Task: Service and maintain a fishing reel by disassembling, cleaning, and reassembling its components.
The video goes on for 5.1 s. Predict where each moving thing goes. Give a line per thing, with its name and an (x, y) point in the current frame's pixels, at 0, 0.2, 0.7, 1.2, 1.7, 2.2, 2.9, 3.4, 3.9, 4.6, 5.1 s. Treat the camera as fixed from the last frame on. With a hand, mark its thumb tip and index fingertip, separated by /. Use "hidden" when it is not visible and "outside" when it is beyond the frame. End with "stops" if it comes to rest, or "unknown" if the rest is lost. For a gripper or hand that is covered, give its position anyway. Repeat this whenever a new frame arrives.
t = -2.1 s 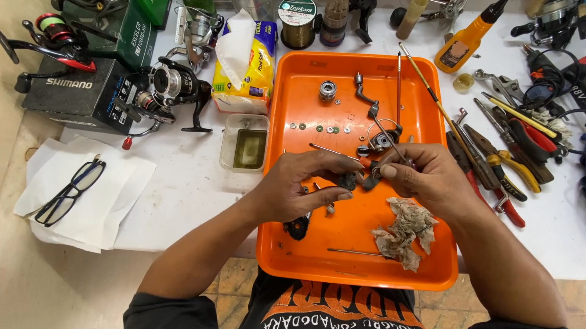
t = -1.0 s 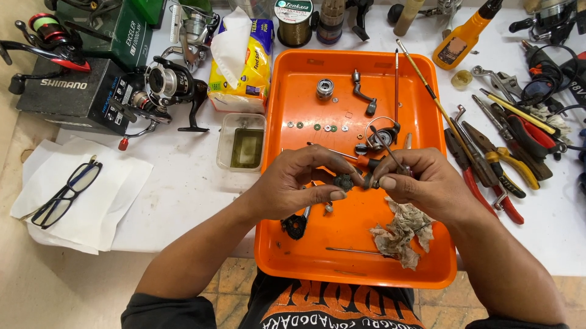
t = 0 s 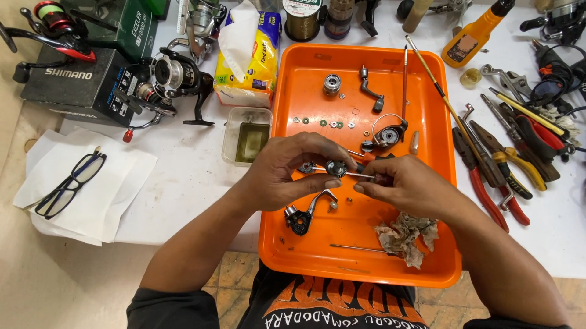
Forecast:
small dark reel drive gear: (336, 168) (337, 167) (339, 170) (348, 178) (372, 168) (373, 163) (350, 128) (348, 144) (347, 139) stops
red-handled flathead screwdriver: (364, 176) (371, 168) (386, 141) (369, 173) (401, 142) (399, 135) (356, 108) (348, 127) (361, 111) (397, 215) (382, 155)
crumpled dirty tissue: (398, 239) (398, 239) (398, 239) (398, 239) (398, 239) (398, 239) (398, 239) (398, 239) (398, 239) (397, 231) (361, 173)
left hand: (339, 183)/(346, 155) (338, 183)/(346, 147) (347, 182)/(350, 150) (353, 184)/(359, 166) (359, 203)/(357, 140) (350, 176)/(352, 145) (312, 137)/(308, 120) (326, 163)/(325, 147) (332, 172)/(334, 157) (321, 144)/(318, 134) (356, 186)/(372, 132)
right hand: (359, 189)/(362, 192) (358, 176)/(360, 183) (378, 152)/(366, 155) (358, 180)/(356, 166) (381, 162)/(377, 158) (381, 157)/(376, 152) (355, 128)/(358, 124) (352, 137)/(356, 130) (357, 127)/(365, 119) (403, 236)/(394, 206) (384, 176)/(385, 156)

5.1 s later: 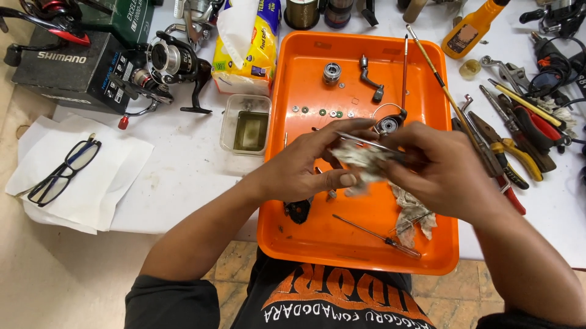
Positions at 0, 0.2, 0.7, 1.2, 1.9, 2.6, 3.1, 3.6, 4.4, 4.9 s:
red-handled flathead screwdriver: (381, 148) (361, 130) (389, 105) (401, 102) (362, 156) (407, 188) (394, 159) (371, 153) (370, 154) (380, 161)
crumpled dirty tissue: (361, 164) (331, 140) (286, 119) (313, 115) (334, 165) (397, 207) (376, 192) stops
gray reel side cover: (302, 155) (302, 155) (302, 155) (302, 155) hidden hidden (315, 145) (327, 135) (331, 139) (337, 140)
left hand: (356, 177)/(372, 123) (342, 146)/(358, 111) (284, 100)/(288, 128) (311, 112)/(317, 102) (343, 151)/(356, 119) (301, 159)/(310, 152) (318, 158)/(320, 144) (314, 142)/(330, 122) (322, 147)/(333, 128) (329, 147)/(342, 130)
right hand: (383, 169)/(385, 149) (351, 141)/(342, 119) (371, 120)/(375, 103) (384, 120)/(388, 109) (350, 169)/(353, 142) (414, 208)/(410, 189) (419, 172)/(410, 156) (413, 169)/(388, 150) (403, 174)/(382, 157) (425, 172)/(394, 167)

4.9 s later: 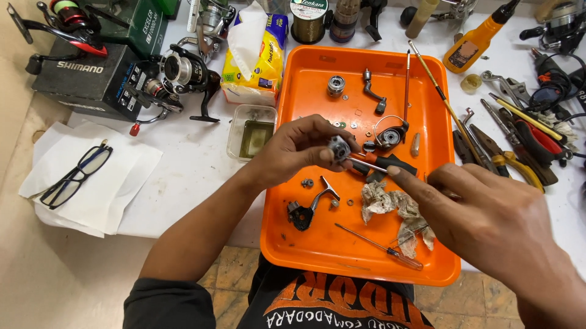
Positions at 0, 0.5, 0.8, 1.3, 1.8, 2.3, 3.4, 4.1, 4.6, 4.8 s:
red-handled flathead screwdriver: (380, 169) (380, 176) (386, 184) (384, 184) (383, 179) (393, 175) (405, 163) (390, 182) (389, 181) (389, 171)
gray reel side cover: (339, 149) (343, 158) (345, 168) (346, 165) (351, 161) (352, 158) (350, 161) (358, 165) (361, 162) (340, 140)
left hand: (331, 155)/(343, 140) (335, 165)/(350, 148) (339, 175)/(355, 158) (341, 173)/(356, 156) (344, 170)/(357, 147) (349, 172)/(355, 147) (354, 175)/(359, 142) (359, 171)/(376, 163) (357, 173)/(374, 152) (347, 157)/(355, 139)
right hand: (424, 180)/(393, 176) (430, 186)/(393, 179) (437, 196)/(400, 189) (456, 199)/(397, 186) (429, 195)/(400, 184) (422, 191)/(407, 171) (414, 176)/(405, 159) (400, 189)/(397, 179) (395, 188)/(404, 183) (400, 182)/(408, 177)

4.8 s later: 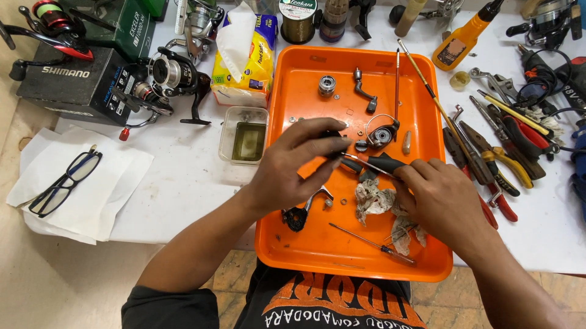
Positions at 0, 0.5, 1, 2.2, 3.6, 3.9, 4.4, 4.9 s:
red-handled flathead screwdriver: (383, 171) (368, 182) (370, 181) (395, 187) (375, 183) (362, 174) (362, 174) (374, 180)
crumpled dirty tissue: (372, 198) (376, 193) (379, 189) (389, 179) (375, 182) (388, 183) stops
gray reel side cover: (331, 142) (326, 137) (334, 145) (356, 199) (357, 216) stops
small black and orange screwdriver: (351, 164) (351, 164) (351, 164) (351, 164) (357, 168) (357, 132) (353, 134) (369, 174)
left hand: (339, 158)/(346, 141) (334, 148)/(338, 122) (335, 157)/(326, 136) (354, 213)/(367, 200) (343, 164)/(352, 156) (349, 141)/(351, 116) (345, 138)/(343, 117) (365, 197)/(367, 168)
right hand: (393, 182)/(401, 176) (380, 199)/(375, 188) (380, 195)/(379, 180) (404, 201)/(408, 191) (387, 182)/(387, 175) (370, 172)/(366, 154) (363, 173)/(362, 175) (361, 182)/(367, 187)

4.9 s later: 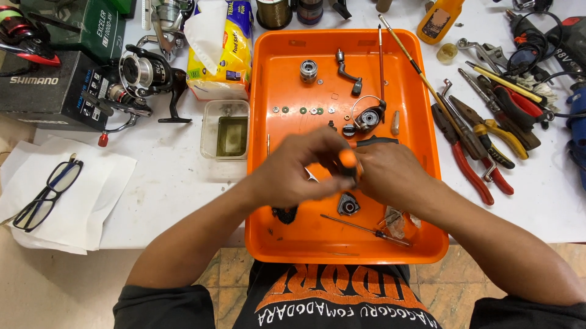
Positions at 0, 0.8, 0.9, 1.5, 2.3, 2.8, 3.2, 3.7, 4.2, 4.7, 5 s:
red-handled flathead screwdriver: (362, 168) (380, 173) (381, 173) (393, 180) (393, 180) (393, 180) (393, 180) (393, 180) hidden hidden hidden
small black and orange screwdriver: (348, 165) (362, 197) (363, 197) (358, 194) (352, 184) (353, 183) (354, 184) (352, 183) (355, 180) hidden hidden
red-handled combination pliers: (464, 149) (464, 149) (464, 149) (464, 149) (465, 155) (480, 145) (483, 150) (567, 127) (393, 194) (390, 182) (388, 182)
left hand: (354, 186)/(354, 156) (357, 210)/(362, 197) (357, 210)/(360, 198) (345, 203)/(348, 196) (346, 194)/(343, 184) (347, 194)/(342, 184) (347, 194)/(342, 186) (347, 194)/(344, 184) (336, 190)/(356, 177) (347, 193)/(349, 185) (348, 191)/(348, 185)
right hand: (353, 170)/(359, 175) (386, 173)/(390, 159) (386, 173)/(390, 159) (475, 111)/(482, 109) (466, 184)/(499, 143) (502, 181)/(518, 130) (513, 182)/(507, 142) (554, 188)/(567, 156) (438, 192)/(419, 166) (435, 184)/(413, 156) (428, 179)/(411, 156)

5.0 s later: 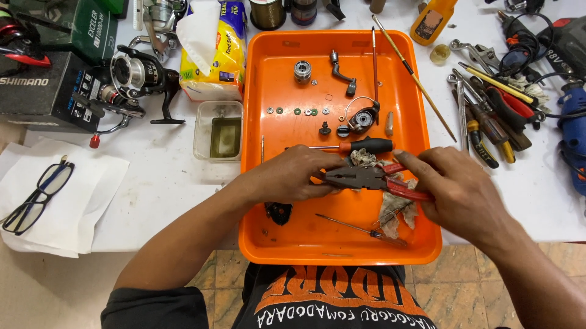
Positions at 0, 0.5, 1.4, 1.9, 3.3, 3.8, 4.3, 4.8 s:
red-handled combination pliers: (379, 179) (377, 179) (388, 179) (398, 185) (383, 173) (393, 164) (388, 173) (382, 196)
left hand: (339, 189)/(340, 182) (338, 190)/(342, 181) (331, 190)/(341, 183) (334, 191)/(346, 181) (338, 192)/(347, 182) (337, 187)/(342, 174) (335, 191)/(353, 184) (341, 196)/(345, 186)
right hand: (420, 176)/(402, 153) (425, 172)/(400, 151) (436, 177)/(410, 149) (409, 186)/(411, 156) (430, 178)/(401, 149) (423, 168)/(409, 140) (418, 173)/(405, 146) (426, 190)/(405, 164)

